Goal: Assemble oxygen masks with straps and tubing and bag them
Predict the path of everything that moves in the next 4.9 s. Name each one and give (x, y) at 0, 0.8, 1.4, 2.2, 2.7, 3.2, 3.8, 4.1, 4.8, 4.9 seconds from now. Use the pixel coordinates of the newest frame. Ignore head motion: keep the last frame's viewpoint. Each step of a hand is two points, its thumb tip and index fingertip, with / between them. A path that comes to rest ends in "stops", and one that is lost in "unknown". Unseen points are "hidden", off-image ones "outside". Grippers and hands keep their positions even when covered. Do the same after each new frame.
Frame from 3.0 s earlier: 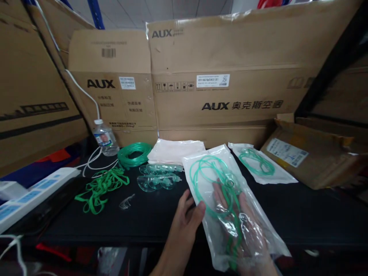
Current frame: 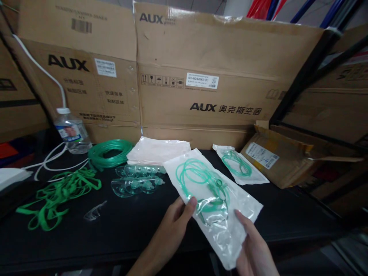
clear bag with mask and green tubing: (212, 201) (239, 161) stops
clear green oxygen mask: hidden hidden hidden (147, 186) (147, 187) (184, 205) (183, 210) stops
metal nose clip: hidden hidden hidden hidden hidden hidden (97, 212) (99, 210) (103, 209) (110, 210)
left hand: (197, 196)/(203, 195) (207, 210)/(217, 218) (221, 242)/(224, 246) (140, 190)/(143, 175) (140, 188)/(141, 180) (124, 185)/(129, 172) (104, 218)/(108, 197) (107, 215)/(113, 202) (110, 221)/(111, 203) (120, 221)/(121, 202)
right hand: (234, 205)/(222, 195) (261, 191)/(253, 184) (191, 201)/(182, 216) (155, 186)/(153, 177) (153, 194)/(149, 181) (180, 211)/(180, 200) (182, 217)/(178, 209) stops

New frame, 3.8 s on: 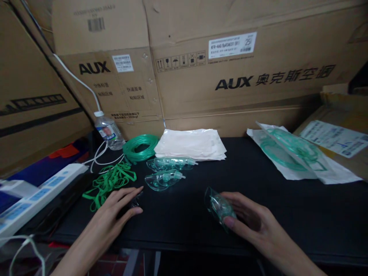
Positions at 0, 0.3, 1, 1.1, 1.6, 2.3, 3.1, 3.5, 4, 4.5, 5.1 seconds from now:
clear green oxygen mask: (220, 209) (221, 210) (222, 211) (222, 211) (223, 217) (226, 223) (226, 225) (224, 224) (223, 228) (225, 220) (225, 222)
metal nose clip: (136, 202) (137, 200) (140, 200) (145, 202) (206, 208) (208, 216) (208, 213) (208, 223) (207, 226) (207, 215) (209, 218)
left hand: (142, 207)/(143, 188) (144, 206)/(147, 193) (147, 211)/(146, 194) (156, 213)/(154, 194) (214, 219)/(213, 199) (217, 227)/(216, 206) (205, 216)/(216, 209) (205, 214)/(216, 213) (203, 210)/(213, 205) (209, 222)/(211, 205) (210, 225)/(216, 213)
right hand: (221, 218)/(214, 206) (221, 218)/(213, 205) (221, 219)/(214, 207) (221, 221)/(215, 206) (225, 231)/(216, 209) (224, 240)/(212, 214) (225, 242)/(212, 216) (222, 239)/(213, 221) (227, 244)/(213, 222) (224, 236)/(214, 213) (225, 239)/(215, 216)

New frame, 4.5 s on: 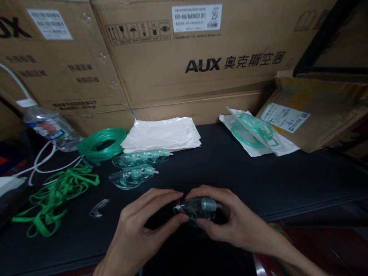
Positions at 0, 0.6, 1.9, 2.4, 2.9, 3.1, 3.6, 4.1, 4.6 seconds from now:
clear green oxygen mask: (197, 209) (197, 211) (185, 196) (183, 197) (179, 194) (179, 193) (180, 193) (178, 191) (182, 203)
metal nose clip: (179, 208) (180, 211) (177, 199) (175, 191) (177, 188) (177, 187) (178, 188) (178, 194) (178, 194)
left hand: (181, 215)/(183, 197) (182, 217)/(186, 205) (174, 201)/(176, 201) (173, 194)/(174, 183) (175, 198)/(176, 189) (172, 197)/(176, 187) (175, 198)/(180, 192) (173, 196)/(177, 188) (175, 201)/(176, 206)
right hand: (197, 225)/(185, 205) (197, 228)/(186, 207) (182, 214)/(182, 196) (183, 194)/(173, 194) (178, 200)/(172, 192) (181, 199)/(176, 192) (183, 198)/(176, 193) (181, 201)/(173, 195) (182, 207)/(176, 201)

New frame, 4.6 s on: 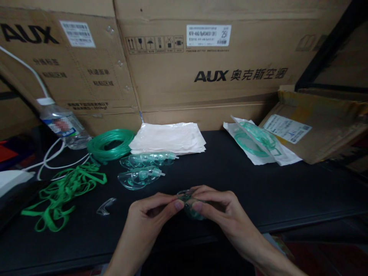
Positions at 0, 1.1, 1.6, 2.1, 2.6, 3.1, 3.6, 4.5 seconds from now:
clear green oxygen mask: (191, 205) (188, 199) (192, 205) (204, 216) (195, 203) (196, 211) (195, 209) (194, 203)
metal nose clip: (187, 195) (186, 198) (188, 199) (192, 212) (185, 199) (187, 207) (187, 205) (182, 204)
left hand: (183, 203)/(184, 208) (179, 201)/(186, 197) (182, 202)/(186, 206) (194, 215)/(192, 227) (185, 198)/(186, 211) (183, 201)/(184, 220) (191, 201)/(191, 210) (179, 207)/(186, 197)
right hand: (193, 208)/(187, 202) (191, 205)/(185, 198) (193, 205)/(186, 202) (198, 194)/(194, 214) (192, 213)/(188, 193) (187, 223)/(183, 201) (186, 221)/(182, 197) (191, 214)/(188, 194)

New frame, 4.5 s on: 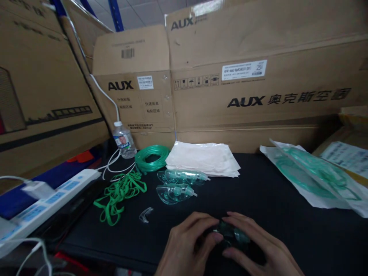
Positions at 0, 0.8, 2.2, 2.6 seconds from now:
clear green oxygen mask: (231, 235) (225, 234) (245, 240) (247, 236)
metal nose clip: (216, 232) (213, 232) (230, 235) (233, 231)
green elastic strap: hidden (135, 175) (231, 190) (215, 202)
left hand: (215, 234)/(221, 225) (143, 178)/(140, 182) (215, 195)/(216, 199) (200, 227)/(200, 215)
right hand: (226, 247)/(223, 221) (225, 245)/(219, 220) (241, 251)/(232, 223) (245, 250)/(239, 220)

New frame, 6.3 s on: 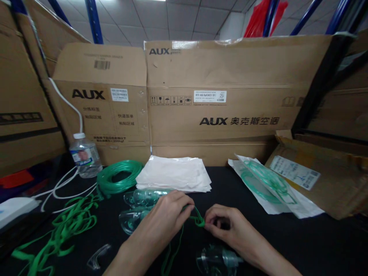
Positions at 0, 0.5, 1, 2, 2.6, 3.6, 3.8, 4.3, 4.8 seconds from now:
clear green oxygen mask: (217, 262) (217, 262) (217, 262) (217, 262) (217, 262) (213, 243) (214, 248) (212, 251) (210, 265)
green elastic strap: (194, 219) (191, 224) (196, 238) (195, 224) (196, 235) (189, 220) (191, 223) stops
left hand: (190, 206)/(195, 208) (195, 209)/(199, 209) (197, 217)/(202, 215) (192, 208)/(198, 212) (207, 226)/(216, 220) (191, 240)/(194, 244) (192, 243)/(197, 245) (192, 242)/(196, 247) (194, 245)/(195, 242)
right hand: (207, 225)/(205, 231) (200, 220)/(201, 227) (201, 224)/(201, 229) (210, 213)/(211, 215) (205, 217)/(204, 228) (221, 238)/(215, 228) (221, 245)/(218, 233) (221, 251)/(217, 237) outside/(215, 258)

